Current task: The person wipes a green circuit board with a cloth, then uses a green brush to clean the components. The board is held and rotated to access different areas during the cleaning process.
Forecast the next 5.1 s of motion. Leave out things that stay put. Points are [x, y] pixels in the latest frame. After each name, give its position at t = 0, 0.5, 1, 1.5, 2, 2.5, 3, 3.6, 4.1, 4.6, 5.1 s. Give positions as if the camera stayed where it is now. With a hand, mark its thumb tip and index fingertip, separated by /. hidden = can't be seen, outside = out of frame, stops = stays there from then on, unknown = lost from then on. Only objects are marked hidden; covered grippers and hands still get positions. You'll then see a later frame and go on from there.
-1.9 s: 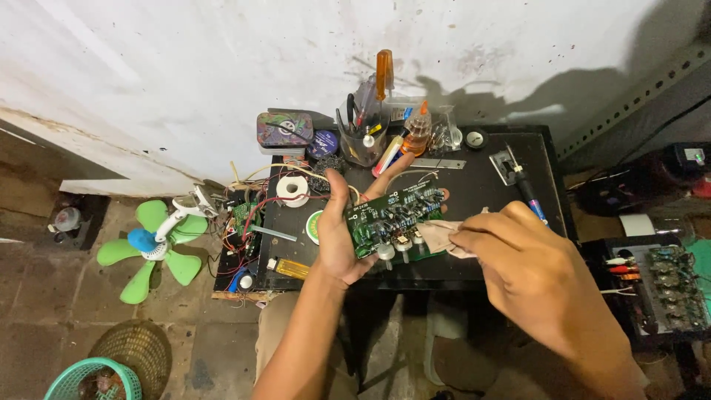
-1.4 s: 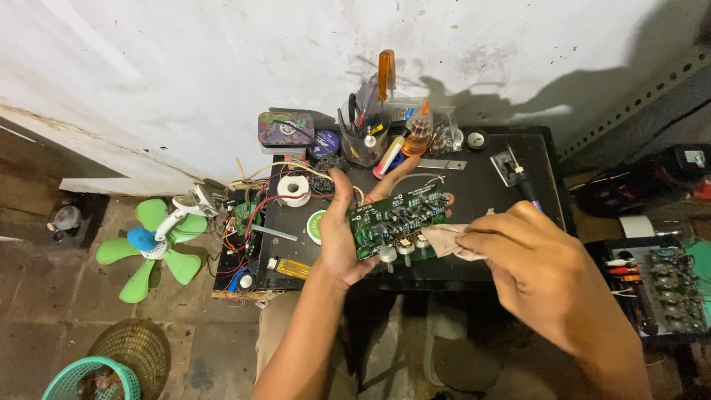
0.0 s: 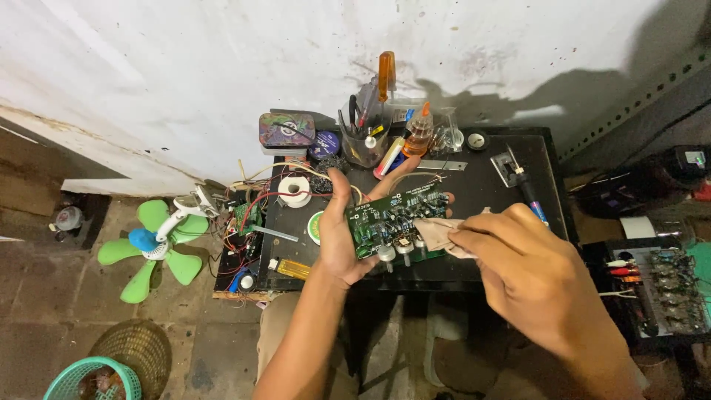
green circuit board with knobs: [397, 221] [398, 220] [394, 216] [393, 215] [396, 217] [401, 219] [390, 211] [393, 211] [399, 213] [400, 213] [374, 198]
pale pink cloth around a thin tool: [443, 234] [447, 233] [443, 231] [455, 218] [445, 227] [448, 231] [409, 233] [409, 237] [426, 237] [422, 234] [417, 242]
left hand: [331, 167]/[421, 158] [335, 171]/[421, 158] [329, 170]/[416, 157] [330, 168]/[409, 154] [332, 168]/[417, 155] [335, 178]/[422, 149] [315, 203]/[378, 138] [320, 212]/[373, 146] [334, 186]/[400, 140] [336, 181]/[406, 146] [303, 191]/[357, 139]
right hand: [483, 238]/[455, 236] [484, 241]/[462, 237] [475, 248]/[454, 235] [483, 239]/[468, 220] [481, 236]/[458, 225] [469, 238]/[457, 224] [417, 249]/[412, 239] [418, 252]/[414, 245] [435, 255]/[429, 244] [434, 258]/[426, 250] [426, 257]/[424, 250]

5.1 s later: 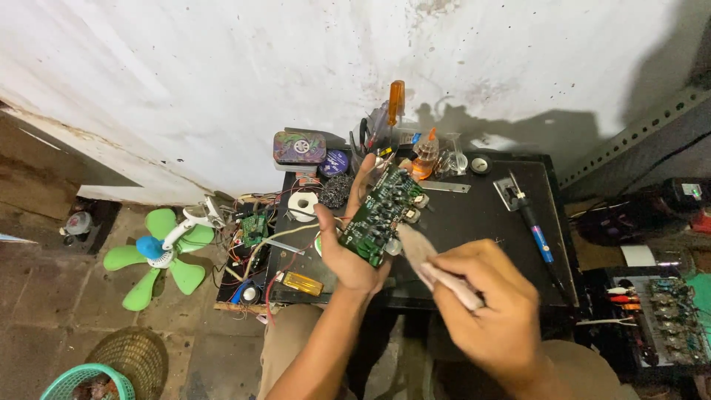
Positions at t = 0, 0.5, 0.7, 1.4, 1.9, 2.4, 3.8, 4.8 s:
green circuit board with knobs: [383, 214] [387, 220] [392, 223] [404, 227] [405, 230] [411, 234] [397, 227] [414, 241]
pale pink cloth around a thin tool: [424, 257] [433, 256] [431, 257] [432, 259] [436, 258] [446, 249] [487, 249] [542, 211]
left hand: [317, 204]/[370, 158] [320, 208]/[387, 156] [325, 215]/[392, 156] [348, 230]/[399, 160] [352, 233]/[398, 160] [368, 245]/[403, 166] [339, 213]/[395, 161] [340, 199]/[436, 178]
right hand: [433, 271]/[431, 264] [446, 270]/[443, 261] [441, 270]/[440, 264] [440, 268]/[438, 262] [448, 266]/[442, 259] [460, 257]/[453, 249] [499, 259]/[497, 248] [559, 221]/[565, 206]

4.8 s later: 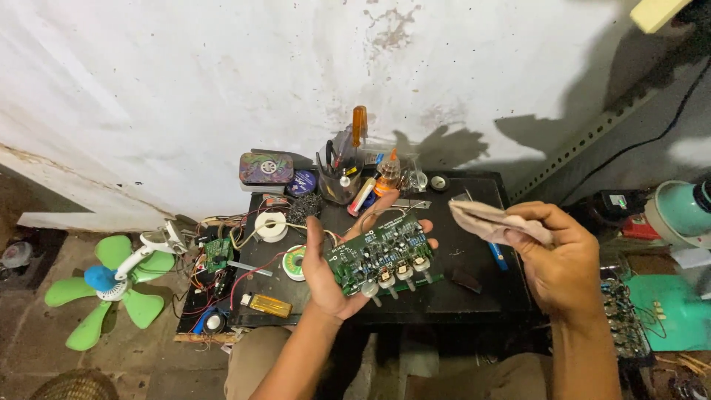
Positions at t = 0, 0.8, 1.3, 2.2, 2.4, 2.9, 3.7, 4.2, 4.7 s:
green circuit board with knobs: [379, 254] [396, 261] [399, 268] [410, 289] stops
pale pink cloth around a thin tool: [492, 222] [496, 235] [474, 247] [476, 250] [475, 249] [469, 250] [468, 250] [469, 249] [487, 247]
left hand: [307, 217]/[397, 194] [338, 210]/[422, 206] [344, 211]/[426, 211] [373, 218]/[447, 245] [377, 219]/[450, 246] [378, 218]/[448, 246] [379, 218]/[451, 246] [378, 220]/[447, 247] [368, 213]/[446, 240]
right hand: [507, 231]/[510, 217] [531, 230]/[541, 228] [498, 241]/[516, 243] [490, 238]/[491, 237] [491, 236]/[488, 235] [484, 239]/[479, 235] [480, 236]/[478, 233] [483, 235]/[480, 231] [509, 228]/[511, 227]

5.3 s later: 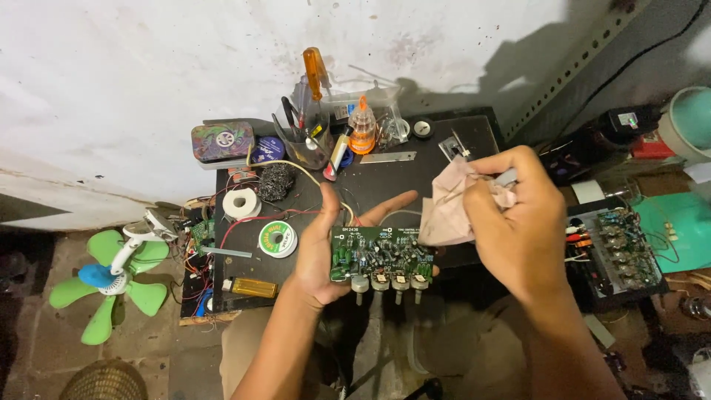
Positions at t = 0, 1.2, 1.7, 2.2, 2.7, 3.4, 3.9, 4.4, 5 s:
green circuit board with knobs: [382, 256] [363, 237] [355, 233] [353, 233] [357, 237] [352, 234] stops
pale pink cloth around a thin tool: [453, 204] [444, 199] [435, 200] [435, 189] [436, 187] [432, 195] [426, 198] [454, 188] [416, 212]
left hand: [322, 182]/[420, 198] [284, 187]/[382, 163] [277, 186]/[373, 158] [273, 188]/[369, 159] [276, 190]/[375, 159] [269, 189]/[367, 160] [258, 193]/[376, 149] [268, 188]/[369, 159] [264, 186]/[363, 156]
right hand: [479, 186]/[473, 178] [479, 182]/[493, 178] [475, 191]/[488, 187] [469, 184]/[474, 186] [471, 177]/[471, 187] [467, 195]/[478, 195] [461, 197]/[467, 201] [505, 180]/[508, 183] [449, 231]/[452, 214]

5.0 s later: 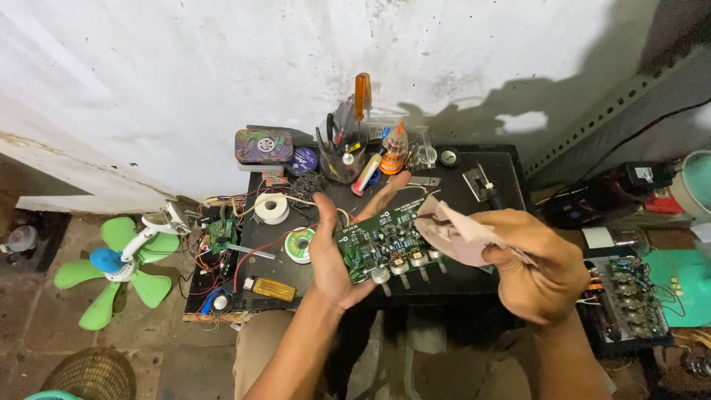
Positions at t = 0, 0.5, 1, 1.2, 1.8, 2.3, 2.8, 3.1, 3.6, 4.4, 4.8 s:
green circuit board with knobs: [387, 243] [389, 245] [388, 245] [388, 245] [388, 246] [394, 253] [393, 251] [397, 252] [398, 255] [391, 246] [390, 248]
pale pink cloth around a thin tool: [455, 232] [464, 229] [486, 220] [491, 222] [463, 232] [469, 240] [452, 243] [473, 245] [463, 244] [475, 245] [446, 250]
left hand: [317, 191]/[408, 175] [320, 193]/[411, 178] [316, 193]/[409, 177] [318, 191]/[411, 178] [319, 192]/[413, 179] [331, 196]/[419, 184] [328, 197]/[413, 181] [338, 201]/[419, 183] [340, 205]/[419, 183] [323, 198]/[413, 178] [322, 199]/[414, 176]
right hand: [487, 253]/[491, 238] [501, 240]/[507, 234] [535, 226]/[541, 227] [543, 231]/[544, 228] [494, 240]/[496, 234] [504, 253]/[498, 236] [476, 261]/[475, 246] [500, 253]/[502, 247] [487, 254]/[490, 243] [513, 256]/[518, 245] [468, 266]/[471, 253]

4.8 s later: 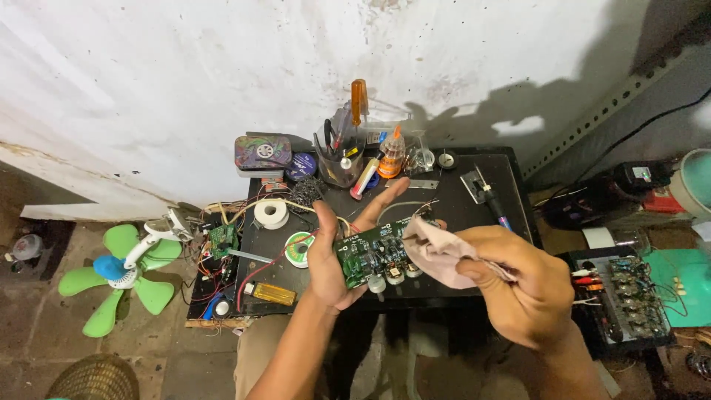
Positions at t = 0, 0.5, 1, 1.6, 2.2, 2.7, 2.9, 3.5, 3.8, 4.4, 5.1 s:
green circuit board with knobs: [386, 251] [388, 248] [380, 243] [398, 272] [383, 267] [385, 228] [381, 204] [357, 192] [338, 185] [392, 195] [400, 206]
pale pink cloth around a thin tool: [441, 252] [445, 244] [432, 250] [488, 237] [460, 291] [448, 277] [432, 279] [383, 283] [425, 272] [508, 158] [465, 167]
left hand: [317, 203]/[409, 180] [320, 201]/[408, 181] [311, 199]/[400, 173] [366, 199]/[444, 224] [325, 200]/[412, 207] [283, 187]/[372, 195] [296, 193]/[344, 198] [320, 192]/[345, 167] [299, 191]/[316, 166] [363, 186]/[383, 165] [374, 212]/[377, 200]
right hand: [463, 267]/[466, 254] [472, 250]/[475, 240] [452, 267]/[453, 250] [526, 212]/[513, 198] [436, 249]/[425, 249] [439, 224]/[441, 234] [435, 222]/[435, 233] [402, 235]/[390, 232] [437, 235]/[436, 240] [551, 170]/[547, 160] [502, 169]/[500, 168]

